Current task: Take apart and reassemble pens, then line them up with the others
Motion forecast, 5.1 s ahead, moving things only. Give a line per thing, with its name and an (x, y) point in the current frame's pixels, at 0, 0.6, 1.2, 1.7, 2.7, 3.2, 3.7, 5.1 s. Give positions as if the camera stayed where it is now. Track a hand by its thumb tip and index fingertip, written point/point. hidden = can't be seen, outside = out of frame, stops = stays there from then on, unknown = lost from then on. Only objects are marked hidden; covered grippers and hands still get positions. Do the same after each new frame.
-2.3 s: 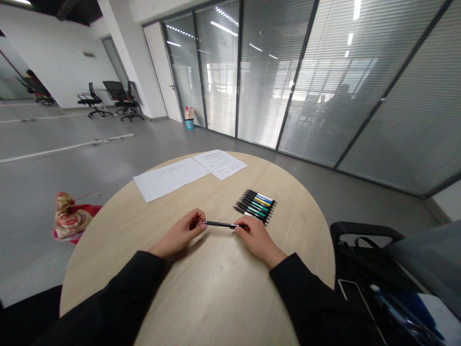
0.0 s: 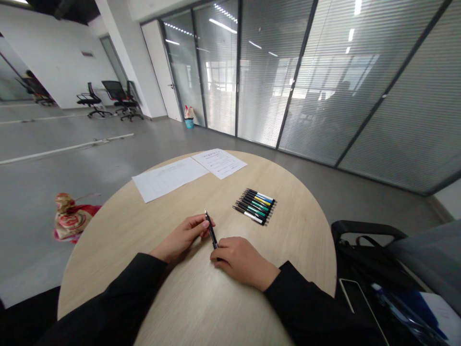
black pen: (212, 233) (212, 233) (213, 233) (213, 233) (225, 232) (243, 223) (249, 218) (247, 219)
left hand: (211, 222)/(213, 230) (212, 224)/(212, 233) (212, 224)/(211, 234) (211, 222)/(208, 232) (210, 228)/(208, 228) (209, 225)/(207, 225) (208, 225)/(206, 225) (209, 237)/(208, 236)
right hand: (214, 263)/(214, 264) (213, 265)/(213, 264) (215, 264)/(214, 264) (216, 261)/(213, 257) (240, 240)/(238, 240) (259, 231)/(256, 233) (266, 228)/(264, 229) (236, 254)/(236, 256)

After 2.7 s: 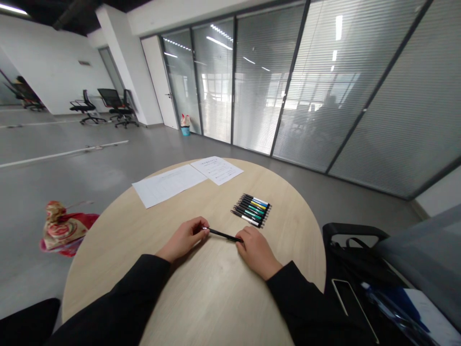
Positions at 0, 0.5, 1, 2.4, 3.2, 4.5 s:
black pen: (224, 235) (241, 227) (246, 222) stops
left hand: (211, 231)/(208, 232) (209, 228)/(208, 228) (209, 228)/(207, 228) (209, 239)/(209, 239) (217, 265)/(210, 234) unknown
right hand: (239, 242)/(236, 242) (256, 234)/(253, 236) (262, 231)/(261, 232) (235, 256)/(235, 258) (215, 276)/(218, 238) (213, 278)/(217, 237)

